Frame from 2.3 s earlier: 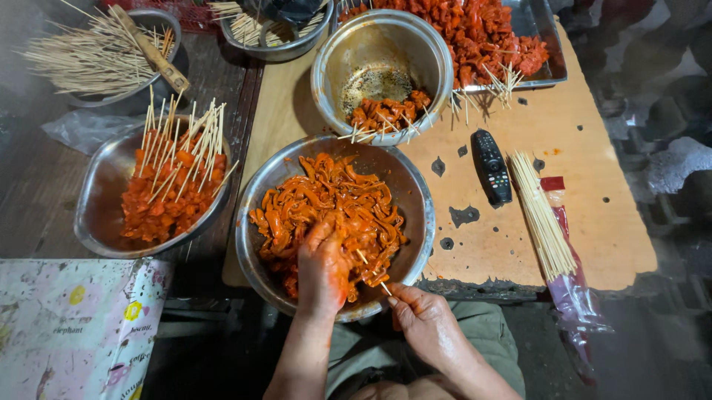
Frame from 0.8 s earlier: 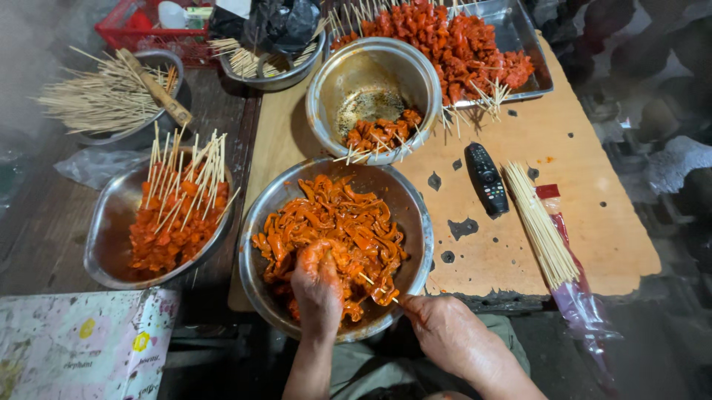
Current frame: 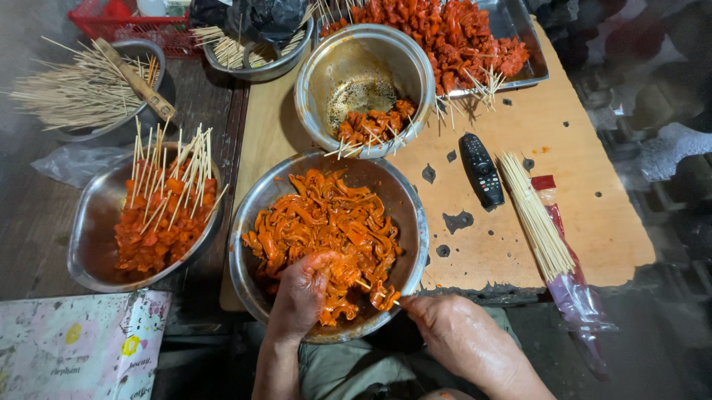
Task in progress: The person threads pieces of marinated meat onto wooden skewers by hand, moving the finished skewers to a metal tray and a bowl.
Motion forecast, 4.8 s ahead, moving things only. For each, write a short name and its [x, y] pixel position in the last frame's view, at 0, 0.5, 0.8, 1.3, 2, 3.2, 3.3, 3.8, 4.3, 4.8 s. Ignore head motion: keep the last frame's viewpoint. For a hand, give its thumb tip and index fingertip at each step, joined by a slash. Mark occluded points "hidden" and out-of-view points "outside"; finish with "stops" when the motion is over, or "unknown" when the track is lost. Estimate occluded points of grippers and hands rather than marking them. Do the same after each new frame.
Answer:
wooden skewer with marinated meat: [382, 294] [370, 293] [366, 275] [370, 265] [368, 273] [349, 285] [349, 286] [359, 290] [348, 296] [359, 268]
left hand: [325, 273]/[341, 259] [327, 279]/[342, 262] [336, 262]/[328, 231] [358, 259]/[362, 249] [341, 251]/[351, 235] [311, 250]/[311, 228] [310, 251]/[310, 228] [311, 258]/[313, 235] [312, 252]/[310, 240] [325, 246]/[318, 221]
right hand: [413, 318]/[402, 308] [402, 318]/[388, 304] [394, 305]/[383, 295] [387, 296]/[379, 304] [388, 303]/[380, 295] [371, 311]/[362, 304] [373, 315]/[364, 307] [393, 316]/[370, 313] [377, 324]/[361, 321] [387, 304]/[373, 306]

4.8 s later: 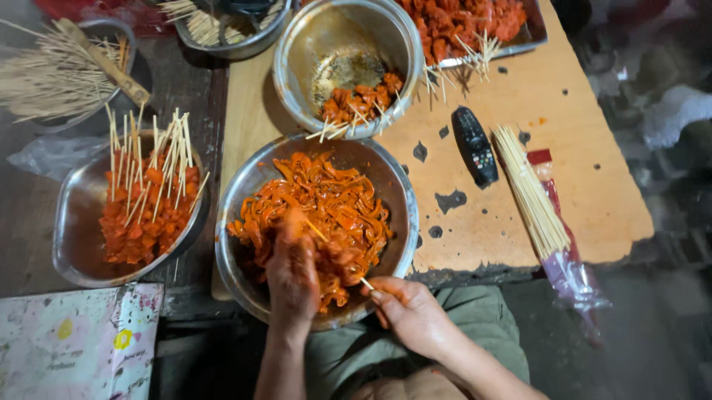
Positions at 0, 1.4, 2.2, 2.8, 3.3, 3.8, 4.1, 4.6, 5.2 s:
wooden skewer with marinated meat: [343, 261] [395, 242] [356, 278] [437, 220] [427, 224] [429, 225] [427, 223] [429, 222] [417, 230]
left hand: [305, 241]/[297, 215] [344, 208]/[347, 197] [322, 261]/[327, 251] [379, 235]/[389, 225] [283, 210]/[289, 209] [343, 222]/[340, 228] [296, 212]/[295, 213] [324, 180]/[324, 173] [345, 211]/[348, 213]
right hand: [373, 295]/[358, 297] [424, 279]/[412, 283] [391, 310]/[373, 303] [462, 267]/[451, 263] [452, 267]/[442, 264] [455, 269]/[444, 265] [454, 269]/[443, 263] [455, 265]/[442, 260] [440, 270]/[430, 267]

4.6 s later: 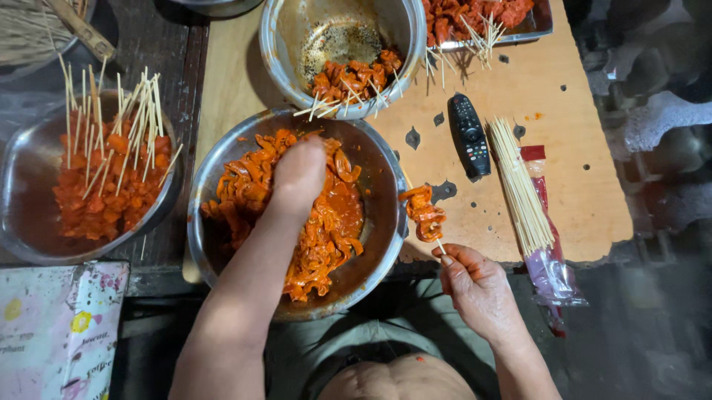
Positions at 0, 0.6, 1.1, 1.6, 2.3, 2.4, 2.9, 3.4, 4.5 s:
wooden skewer with marinated meat: [424, 213] [411, 220] [400, 226] [379, 239] [399, 234] [399, 237] [390, 235] [374, 240] [396, 243]
left hand: [314, 159]/[315, 152] [335, 194]/[338, 196] [318, 179]/[323, 162] [317, 186]/[313, 161] [323, 186]/[329, 177] [323, 195]/[328, 188] [307, 239]/[315, 233] [349, 229]/[354, 210] [289, 200]/[292, 198]
right hand: [448, 259]/[434, 253] [432, 263]/[421, 259] [425, 271]/[412, 263] [408, 281]/[394, 279] [424, 278]/[412, 272] [424, 278]/[411, 273] [417, 277]/[404, 273] [406, 284]/[392, 287] [425, 282]/[414, 275]

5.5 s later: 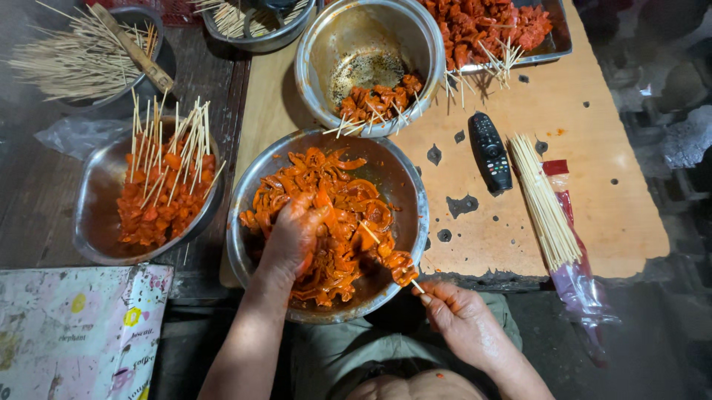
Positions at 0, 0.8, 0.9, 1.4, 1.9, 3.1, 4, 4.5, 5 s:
wooden skewer with marinated meat: [397, 263] [429, 240] [429, 243] [406, 249] [425, 244] [429, 241] [413, 247] stops
left hand: [324, 207]/[330, 196] [348, 211]/[353, 208] [347, 210]/[350, 205] [341, 210]/[345, 194] [325, 221]/[331, 197] [368, 235]/[376, 227] [381, 216]/[386, 211] [379, 224]/[385, 204] [374, 224]/[380, 204]
right hand: [426, 300]/[412, 296] [452, 283]/[442, 275] [451, 284]/[441, 278] [435, 291]/[421, 286] [446, 286]/[436, 279] [452, 282]/[439, 276] [439, 289]/[426, 283] stops

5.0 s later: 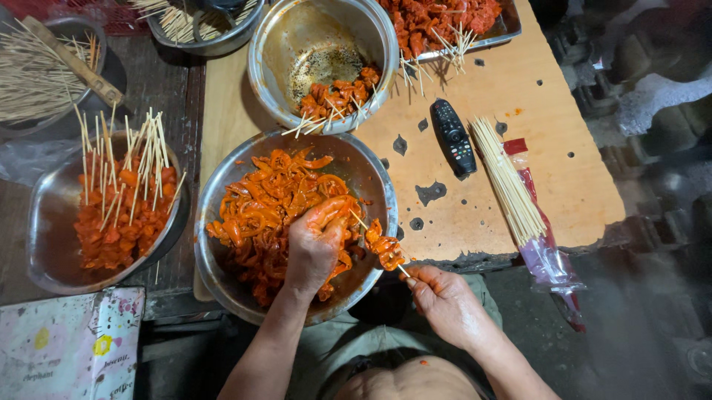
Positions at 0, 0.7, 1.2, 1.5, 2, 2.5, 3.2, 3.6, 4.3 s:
wooden skewer with marinated meat: [384, 246] [377, 241] [374, 253] [370, 247] [367, 263] [366, 262] [356, 263] [353, 262] [367, 265]
orange marinated meat strip: [345, 218] [348, 236] [328, 210] [329, 213] [315, 218] [316, 220] [315, 225] [314, 225] [321, 242]
left hand: [341, 223]/[346, 201] [339, 227]/[364, 226] [323, 203]/[326, 188] [320, 214]/[324, 193] [307, 212]/[305, 191] [315, 217]/[313, 188] [286, 211]/[304, 199] [303, 220]/[303, 203] [309, 237]/[325, 227]
right hand: [413, 282]/[400, 279] [406, 279]/[392, 276] [403, 287]/[391, 286] [401, 285]/[388, 286] [405, 296]/[392, 295] [403, 293]/[390, 293] [387, 301]/[373, 300] [385, 301]/[371, 299] [405, 298]/[391, 296]

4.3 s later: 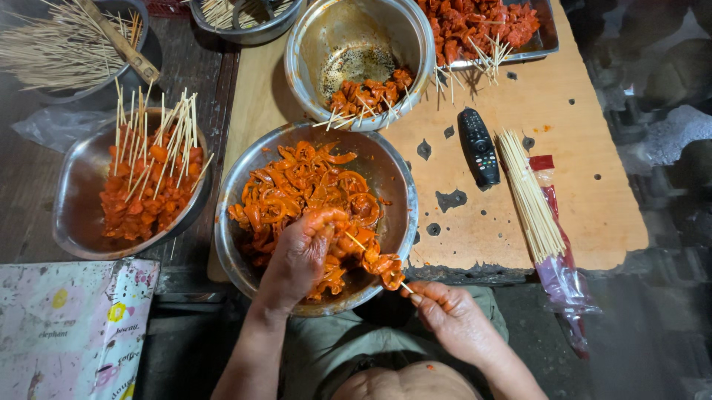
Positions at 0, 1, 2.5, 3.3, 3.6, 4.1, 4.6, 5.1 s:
wooden skewer with marinated meat: [382, 264] [419, 248] [395, 255] [366, 238] [413, 210] [422, 219] [416, 219] [415, 221]
left hand: [332, 230]/[348, 221] [316, 218]/[329, 204] [350, 215]/[358, 212] [337, 225]/[347, 202] [363, 254]/[368, 253] [326, 235]/[326, 236] [347, 232]/[349, 237] [344, 201]/[346, 202]
right hand: [417, 301]/[402, 297] [448, 288]/[437, 281] [424, 296]/[409, 293] [400, 267]/[387, 268] [441, 249]/[431, 244] [451, 256]/[439, 253] [443, 258]/[431, 256] [445, 260]/[433, 258]

